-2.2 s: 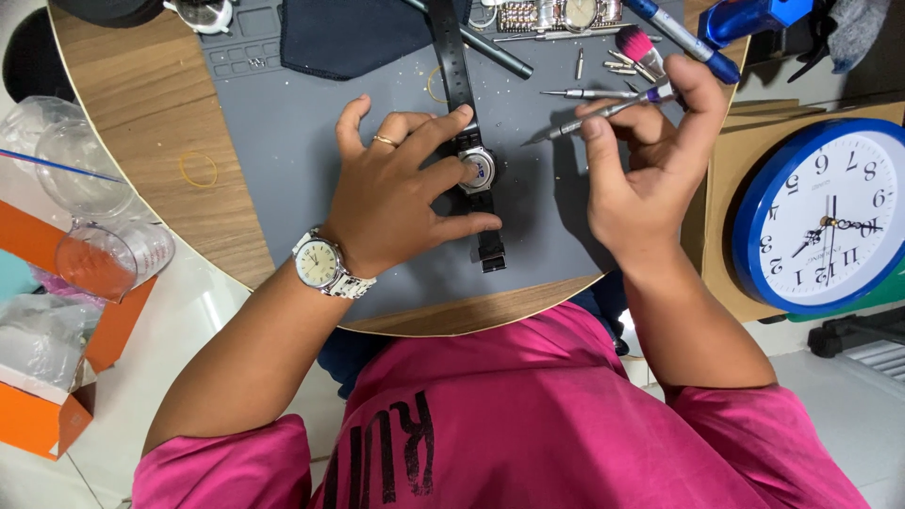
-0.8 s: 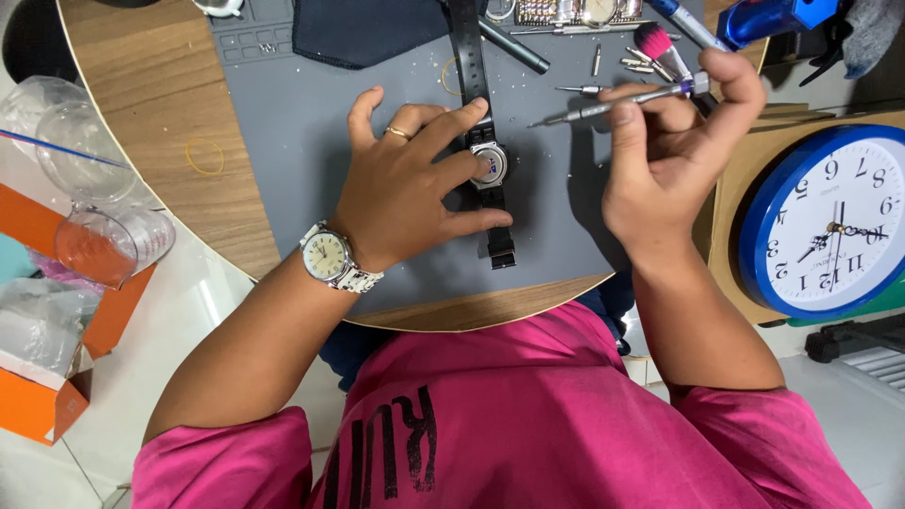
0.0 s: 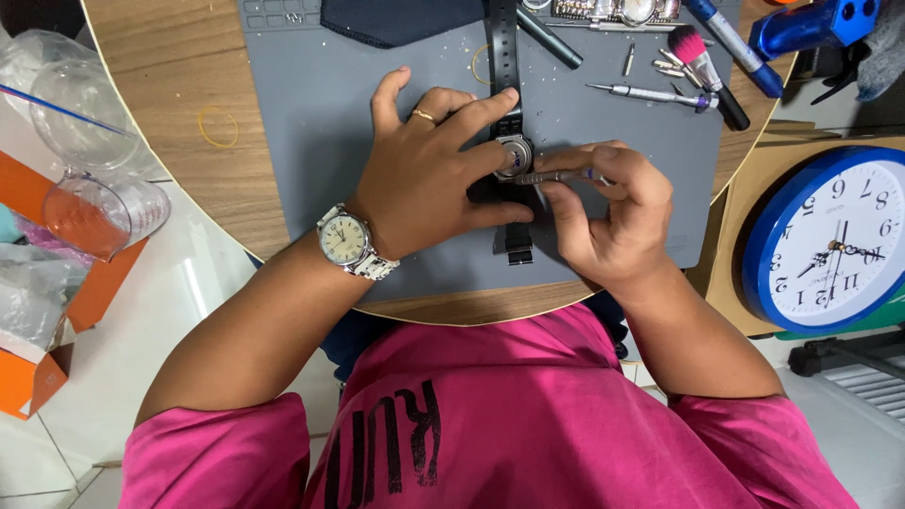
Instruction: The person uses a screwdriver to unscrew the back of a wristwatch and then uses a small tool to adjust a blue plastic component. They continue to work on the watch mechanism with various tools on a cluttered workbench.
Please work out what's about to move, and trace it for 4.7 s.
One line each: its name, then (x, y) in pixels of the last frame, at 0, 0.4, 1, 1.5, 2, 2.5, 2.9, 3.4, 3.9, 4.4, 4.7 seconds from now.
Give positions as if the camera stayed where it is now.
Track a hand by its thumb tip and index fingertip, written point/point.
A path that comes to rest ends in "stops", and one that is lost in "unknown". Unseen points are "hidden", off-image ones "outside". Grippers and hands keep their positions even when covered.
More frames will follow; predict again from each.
silver precision screwdriver with purple band: (554, 175) (533, 181) (518, 188) (513, 198) (508, 202) (508, 195) (515, 206) stops
left hand: (535, 213)/(503, 158) (535, 208)/(502, 163) (536, 208)/(497, 164) (531, 210)/(498, 168) (532, 211)/(497, 172) stops
right hand: (550, 184)/(595, 160) (535, 192)/(563, 173) (519, 200)/(536, 193) (519, 208)/(526, 209) (527, 206)/(520, 212) (511, 217)/(525, 207) (510, 225)/(532, 209) (517, 213)/(525, 200) (513, 214)/(525, 205) (508, 216)/(522, 212) (509, 209)/(524, 206)

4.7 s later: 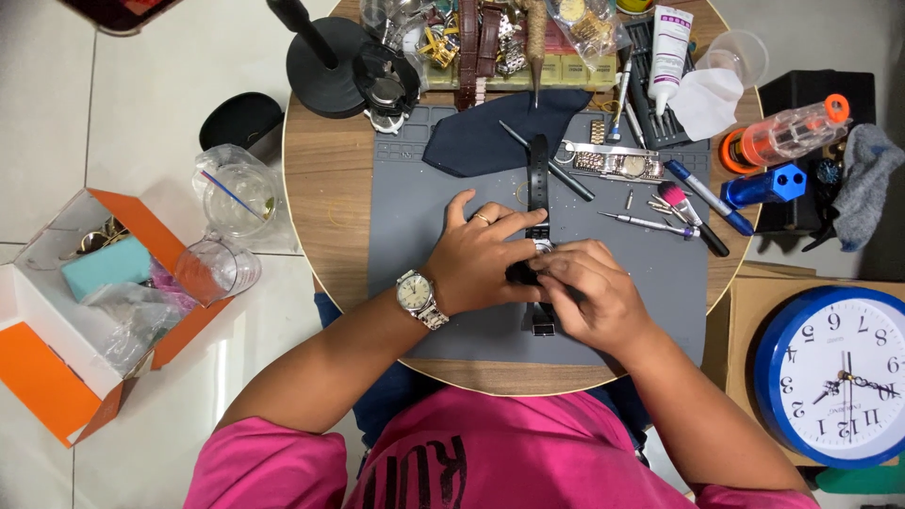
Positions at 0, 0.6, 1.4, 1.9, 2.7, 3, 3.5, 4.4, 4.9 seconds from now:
silver precision screwdriver with purple band: (537, 273) (536, 265) (542, 264) (544, 265) (548, 265) (551, 265) (549, 264) (547, 266) (563, 262)
right hand: (534, 276)/(544, 271) (536, 274)/(544, 271) (538, 272)/(552, 265) (536, 274)/(553, 263) (538, 272)/(556, 266) (531, 277)/(556, 261) (539, 271)/(557, 261) (541, 276)/(558, 270) (555, 266)/(581, 246)

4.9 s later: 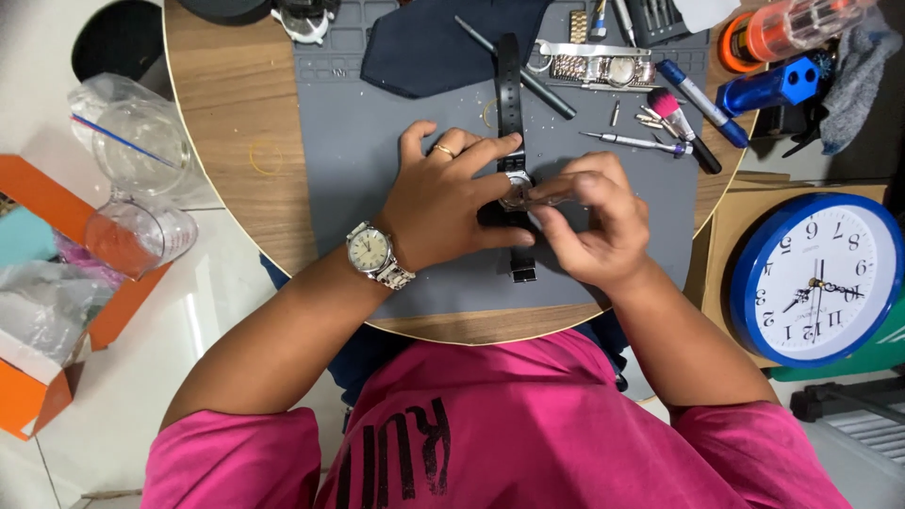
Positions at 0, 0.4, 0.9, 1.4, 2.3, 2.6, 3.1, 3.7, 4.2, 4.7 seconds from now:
silver precision screwdriver with purple band: (549, 201) (564, 184) (561, 187) (556, 188) (540, 202) (550, 196) (556, 194) (543, 200) (552, 191) (554, 194)
right hand: (538, 206)/(572, 180) (549, 199)/(591, 159) (548, 195)/(590, 153) (542, 198)/(581, 159) (529, 208)/(554, 176) (535, 204)/(565, 171) (540, 205)/(579, 165) (530, 210)/(563, 176) (539, 200)/(572, 165) (542, 200)/(576, 167)

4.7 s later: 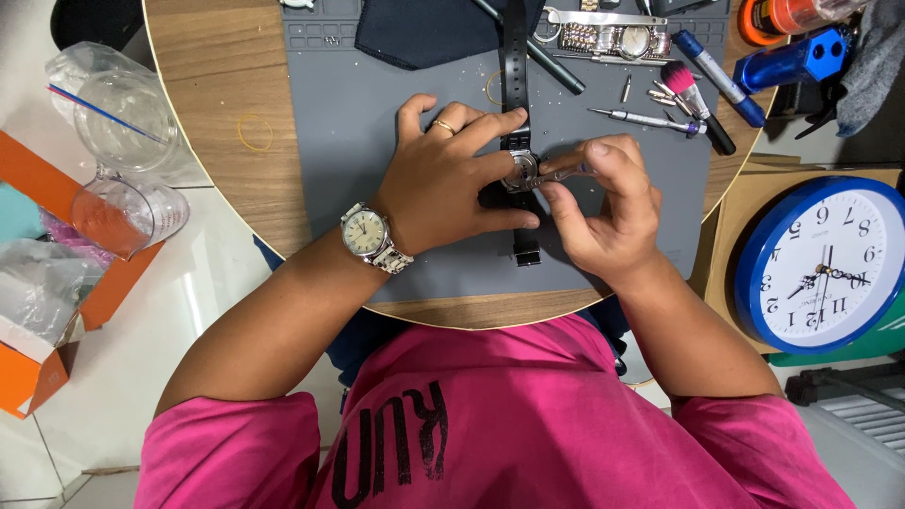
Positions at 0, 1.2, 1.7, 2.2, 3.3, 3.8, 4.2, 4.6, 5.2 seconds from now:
wristwatch with black strap: (520, 170) (520, 170) (519, 169) (517, 170) (525, 168) (526, 168) (526, 170) (553, 174) (558, 167)
silver precision screwdriver with purple band: (564, 174) (556, 180) (555, 179) (554, 179) (567, 164) (575, 173) (589, 172) (596, 186) (608, 211)
left hand: (534, 214)/(507, 177) (537, 221)/(500, 179) (538, 222)/(516, 163) (542, 226)/(517, 147) (522, 213)/(512, 189) (510, 187)/(507, 188) (515, 192)/(511, 182) (537, 143)/(537, 132) (591, 124)/(585, 117)
right hand: (550, 180)/(589, 144) (544, 187)/(585, 162) (541, 184)/(580, 164) (545, 184)/(586, 159) (562, 177)/(585, 151) (574, 181)/(587, 157) (579, 183)/(600, 148) (585, 197)/(584, 174) (610, 208)/(590, 211)

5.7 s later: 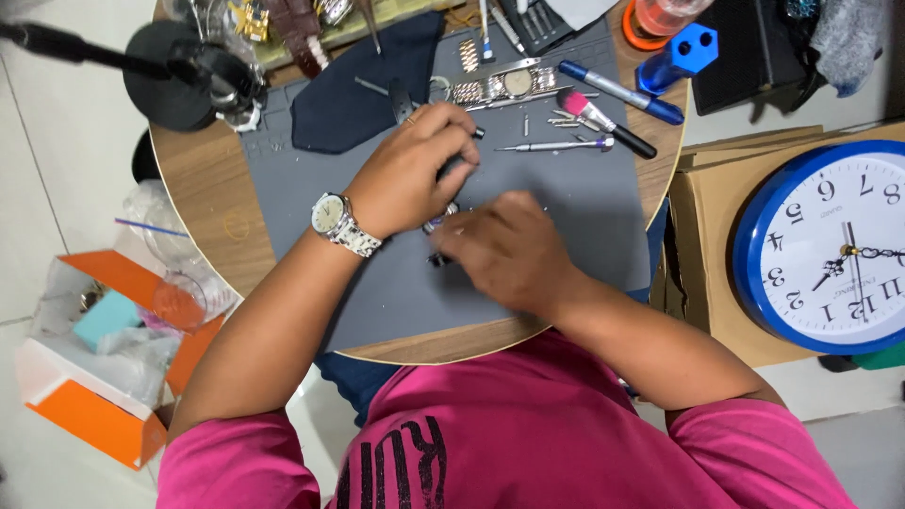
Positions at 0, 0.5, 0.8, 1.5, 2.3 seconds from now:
wristwatch with black strap: (440, 216) (461, 209) (467, 225) (430, 238) (231, 431)
silver precision screwdriver with purple band: (436, 259) (634, 163) (677, 188) (631, 211) (313, 299)
left hand: (468, 169)/(465, 164) (444, 228)/(456, 210) (451, 276)/(447, 243) (428, 293)/(432, 279) outside
right hand: (452, 246)/(436, 235) (634, 165)/(732, 133) (679, 188)/(784, 163) (631, 215)/(715, 177) (341, 318)/(309, 313)

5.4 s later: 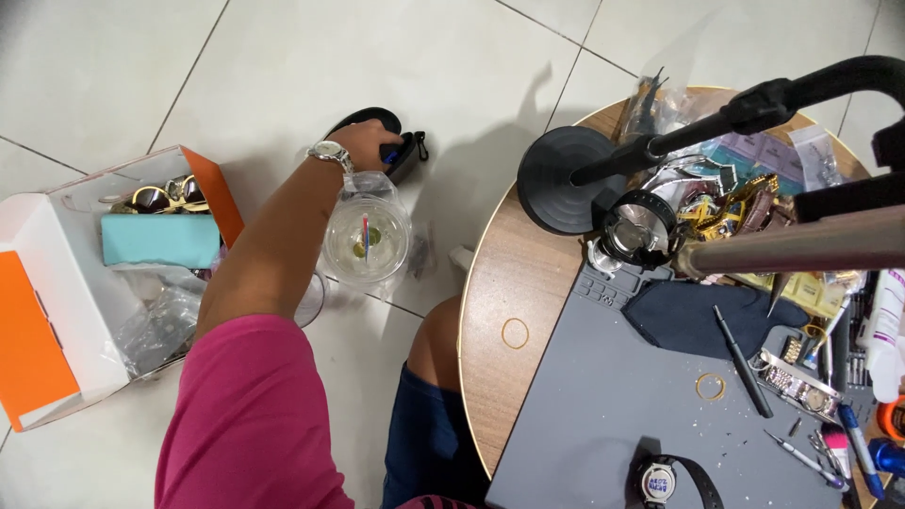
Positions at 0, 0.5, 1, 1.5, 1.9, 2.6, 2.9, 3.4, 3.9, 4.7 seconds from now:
small blue plastic block: (389, 154) (381, 143) (352, 101) (528, 387) outside outside outside outside outside (846, 332)
left hand: (385, 162)/(397, 146) (385, 136)/(381, 131) (351, 104)/(347, 95) (518, 388)/(507, 370) outside outside outside outside outside (825, 351)/(827, 334)

